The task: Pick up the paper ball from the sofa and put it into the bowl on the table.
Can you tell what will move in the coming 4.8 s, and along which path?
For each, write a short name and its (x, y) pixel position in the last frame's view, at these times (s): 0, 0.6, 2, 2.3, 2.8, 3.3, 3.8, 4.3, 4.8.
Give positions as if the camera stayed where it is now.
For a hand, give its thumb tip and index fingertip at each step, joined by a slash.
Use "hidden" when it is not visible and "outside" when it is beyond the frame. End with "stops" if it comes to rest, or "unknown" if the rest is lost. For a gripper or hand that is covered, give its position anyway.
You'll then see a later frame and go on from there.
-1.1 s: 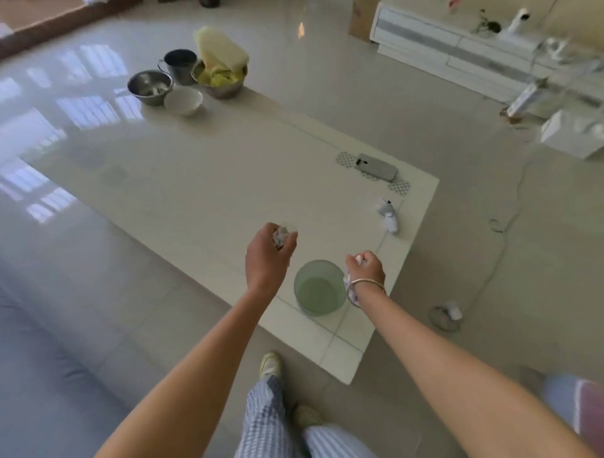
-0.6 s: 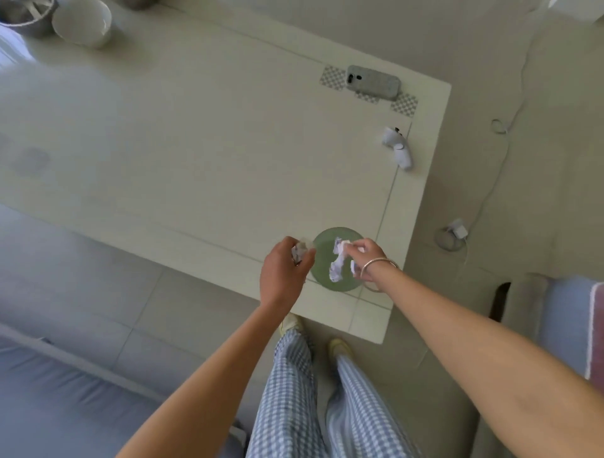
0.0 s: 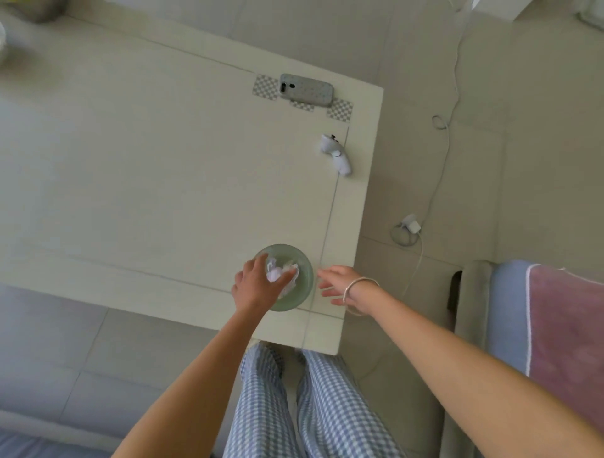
crumpled off-white paper wad: (289, 280) (291, 316) hidden hidden hidden hidden hidden hidden hidden
left hand: (291, 266)/(266, 251) (200, 313)/(195, 294) outside outside outside outside outside outside outside
right hand: (317, 269)/(317, 275) (279, 282)/(274, 279) outside outside outside outside outside outside outside

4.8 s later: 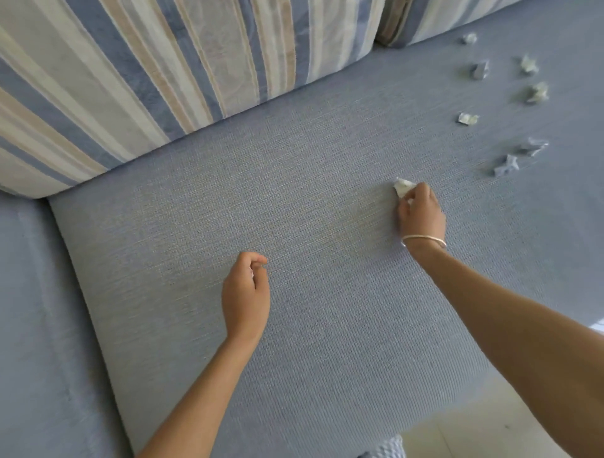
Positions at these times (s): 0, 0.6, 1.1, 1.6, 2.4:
white paper ball: (253, 273) (362, 252) outside hidden hidden
cream paper ball: (404, 188) (543, 256) hidden hidden hidden
left hand: (256, 260)/(265, 261) (362, 243)/(374, 240) unknown
right hand: (406, 197)/(413, 196) (540, 266)/(556, 276) unknown

